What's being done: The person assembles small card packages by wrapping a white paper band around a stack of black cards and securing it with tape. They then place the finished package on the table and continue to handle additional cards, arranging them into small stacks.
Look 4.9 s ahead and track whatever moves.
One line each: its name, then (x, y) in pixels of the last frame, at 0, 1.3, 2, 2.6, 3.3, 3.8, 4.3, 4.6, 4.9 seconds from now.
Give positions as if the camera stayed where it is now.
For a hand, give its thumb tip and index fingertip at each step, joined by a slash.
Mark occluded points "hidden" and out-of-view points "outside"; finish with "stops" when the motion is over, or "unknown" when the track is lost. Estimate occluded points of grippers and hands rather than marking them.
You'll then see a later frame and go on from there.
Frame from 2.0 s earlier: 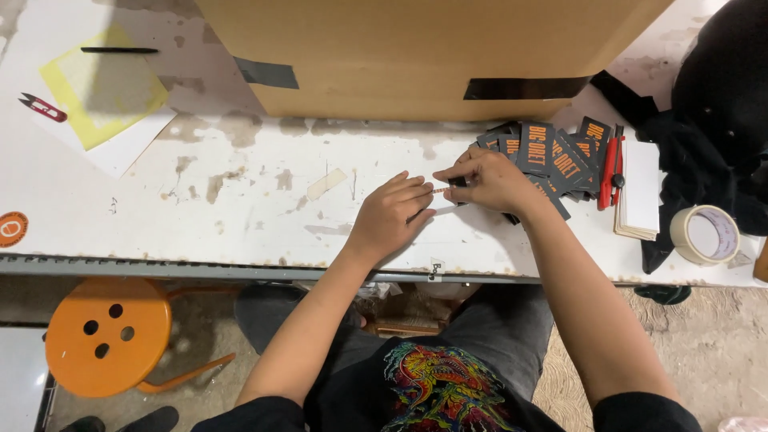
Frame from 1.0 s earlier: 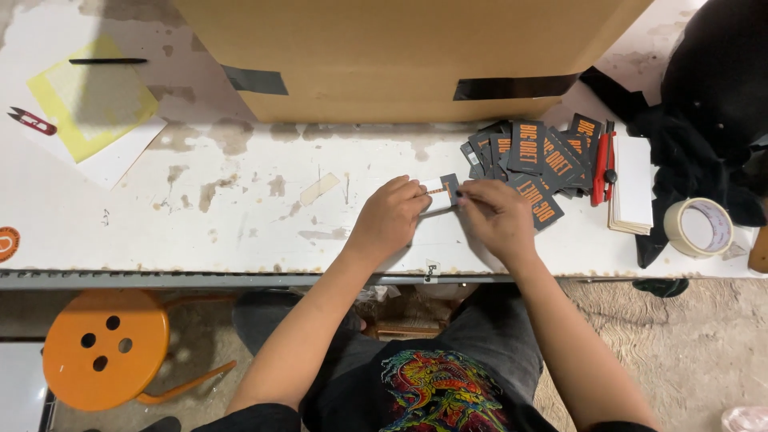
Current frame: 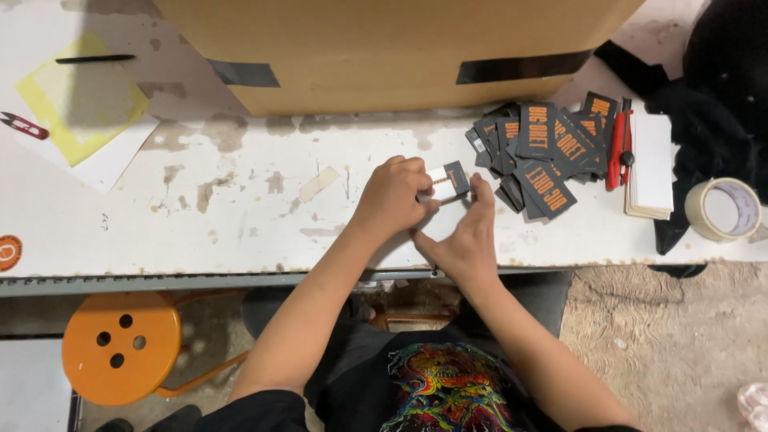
stack of black cards with white paper band: (439, 186) (437, 183) (441, 183) (435, 201) stops
left hand: (438, 203)/(427, 196) (442, 198)/(433, 197) (440, 201)/(436, 201) (429, 218)/(424, 214) (430, 210)/(432, 214) (425, 204)/(427, 190) (433, 199)/(427, 203) (430, 200)/(425, 206) (425, 192)/(431, 184)
right hand: (417, 234)/(472, 186) (436, 239)/(457, 156) (468, 188)/(463, 170) (442, 213)/(443, 201) (438, 207)/(443, 207) (437, 208)/(443, 208) (437, 207)/(444, 213) (437, 214)/(441, 208) (436, 213)/(440, 208)

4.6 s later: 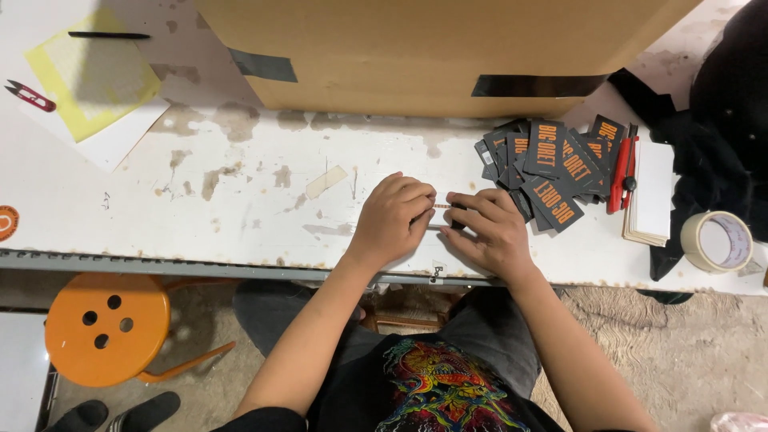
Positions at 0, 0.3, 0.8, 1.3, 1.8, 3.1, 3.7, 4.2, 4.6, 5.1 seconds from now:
roll of masking tape: (716, 241) (716, 241) (716, 241) (716, 241) (554, 281) (437, 295) (445, 324) (458, 312) (461, 317) (461, 318)
left hand: (435, 208)/(429, 214) (431, 201)/(438, 193) (403, 201)/(413, 188) (412, 240)/(420, 228) (482, 307)/(484, 265) (470, 337)/(445, 318) (455, 312)/(464, 332) (461, 292)/(475, 315) (455, 297)/(481, 312) (458, 298)/(479, 310)
right hand: (441, 224)/(445, 218) (440, 223)/(445, 218) (490, 226)/(488, 212) (713, 280)/(737, 255) (601, 286)/(574, 289) (473, 300)/(467, 299) (469, 291)/(470, 294) (465, 265)/(472, 245) (659, 187)/(649, 175) (612, 193)/(629, 180)

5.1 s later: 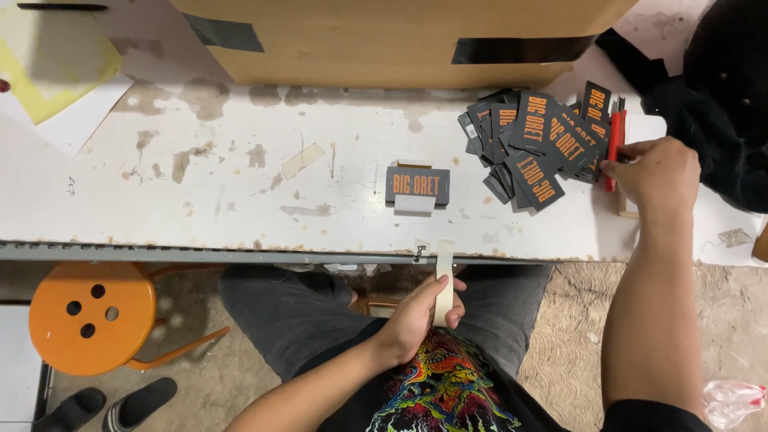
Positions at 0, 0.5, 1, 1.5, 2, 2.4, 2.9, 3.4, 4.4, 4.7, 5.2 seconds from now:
roll of masking tape: (444, 299) (442, 300) (442, 293) (442, 291) (441, 291) (441, 290) (441, 291) (441, 291) (398, 288) (316, 246) (291, 169)
red utility knife: (614, 146) (601, 226) (482, 256) (486, 260) (484, 257) (481, 257) (482, 258) (490, 259) (495, 200) (513, 197) (524, 203)
left hand: (442, 278)/(463, 290) (447, 284)/(464, 292) (447, 284)/(462, 288) (446, 286)/(462, 290) (447, 284)/(461, 292) (445, 286)/(461, 292) (445, 284)/(461, 291) (444, 283)/(461, 292) (416, 298)/(409, 322) (349, 250)/(337, 263) (328, 187)/(308, 182)
right hand: (602, 166)/(621, 152) (634, 210)/(603, 211) (494, 266)/(487, 252) (509, 282)/(493, 257) (500, 274)/(490, 250) (501, 274)/(488, 252) (501, 277)/(490, 253) (512, 280)/(498, 254) (507, 217)/(510, 195) (505, 212)/(523, 195) (449, 245)/(452, 238)

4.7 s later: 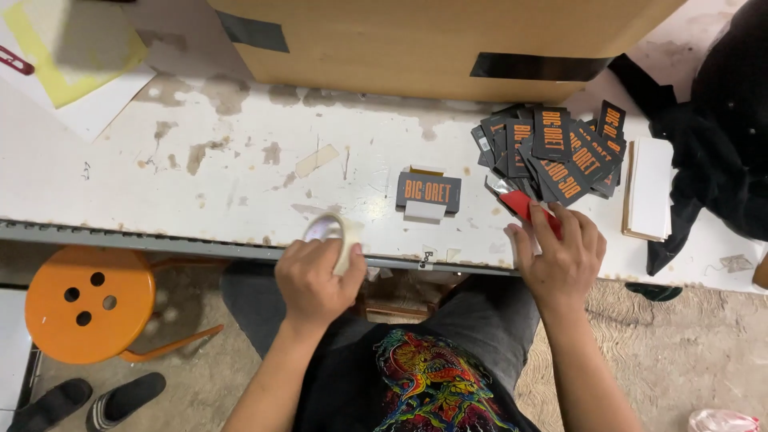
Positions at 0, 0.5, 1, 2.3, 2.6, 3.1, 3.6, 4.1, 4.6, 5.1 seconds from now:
roll of masking tape: (328, 242) (307, 167) stops
small piece of masking tape: (454, 253) (457, 253) (474, 201) (473, 141) (508, 131) (496, 129) (475, 132) (465, 138) (449, 185) (430, 185)
left hand: (359, 249)/(346, 261) (340, 186)/(322, 180) (403, 173)/(405, 151) (424, 178)/(427, 175) (429, 178)/(425, 181) (428, 203)/(427, 183) (426, 190)/(431, 176) (419, 189)/(424, 176) stops
right hand: (513, 221)/(532, 206) (456, 251)/(459, 244) (461, 228)/(490, 190) (439, 193)/(472, 149) (441, 190)/(503, 143) (440, 191)/(494, 139) (439, 185)/(479, 142) (438, 187)/(469, 143) (452, 182)/(453, 178) (435, 185)/(437, 182)

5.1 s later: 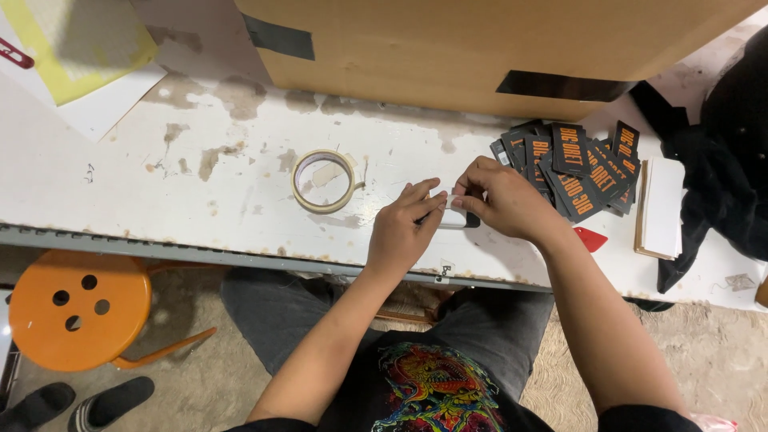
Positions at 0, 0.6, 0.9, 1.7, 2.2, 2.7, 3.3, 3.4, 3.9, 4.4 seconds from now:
stack of black cards with white paper band: (450, 210) (449, 209) (451, 208) (449, 209) (450, 206) (451, 205) (453, 208) (452, 209) (451, 208) (431, 218)
left hand: (443, 205)/(448, 193) (441, 204)/(448, 192) (442, 204)/(446, 192) (442, 204)/(446, 192) (441, 205)/(446, 192) (440, 203)/(446, 191) (458, 240)/(451, 170) (453, 237)/(460, 182) (459, 238)/(445, 190) (449, 241)/(433, 194)
right hand: (459, 201)/(461, 199) (458, 202)/(460, 197) (457, 201)/(464, 173) (478, 210)/(453, 195) (477, 236)/(449, 208) (469, 237)/(455, 192) (497, 243)/(503, 221) (494, 246)/(501, 222) (492, 237)/(501, 187) (454, 241)/(428, 188)

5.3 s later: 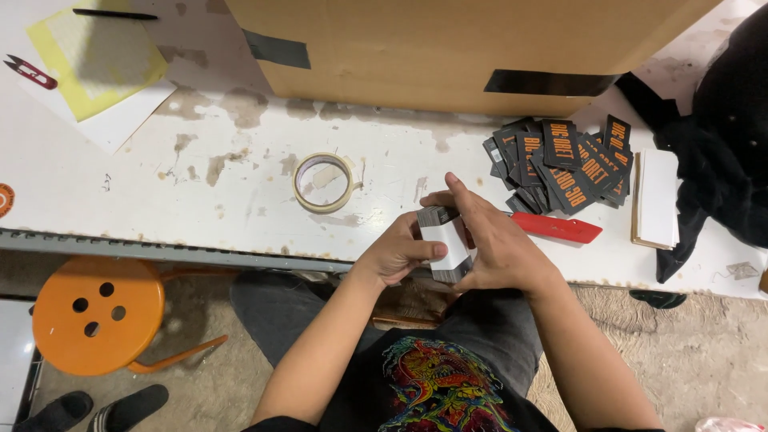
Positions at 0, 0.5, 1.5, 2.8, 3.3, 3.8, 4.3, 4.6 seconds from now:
stack of black cards with white paper band: (445, 244) (441, 242) (433, 238) (418, 234) (365, 228) (240, 198) (194, 205) (205, 204)
left hand: (448, 253)/(455, 223) (448, 237)/(462, 209) (425, 237)/(450, 205) (425, 267)/(427, 206) (326, 217)/(331, 199) (218, 217)/(218, 210) (211, 228)/(169, 226) (216, 232)/(161, 220)
right hand: (440, 289)/(452, 174) (441, 290)/(439, 169) (430, 291)/(426, 162) (417, 279)/(437, 211) (382, 253)/(369, 203) (259, 179)/(259, 160) (201, 181)/(198, 175) (205, 175)/(205, 161)

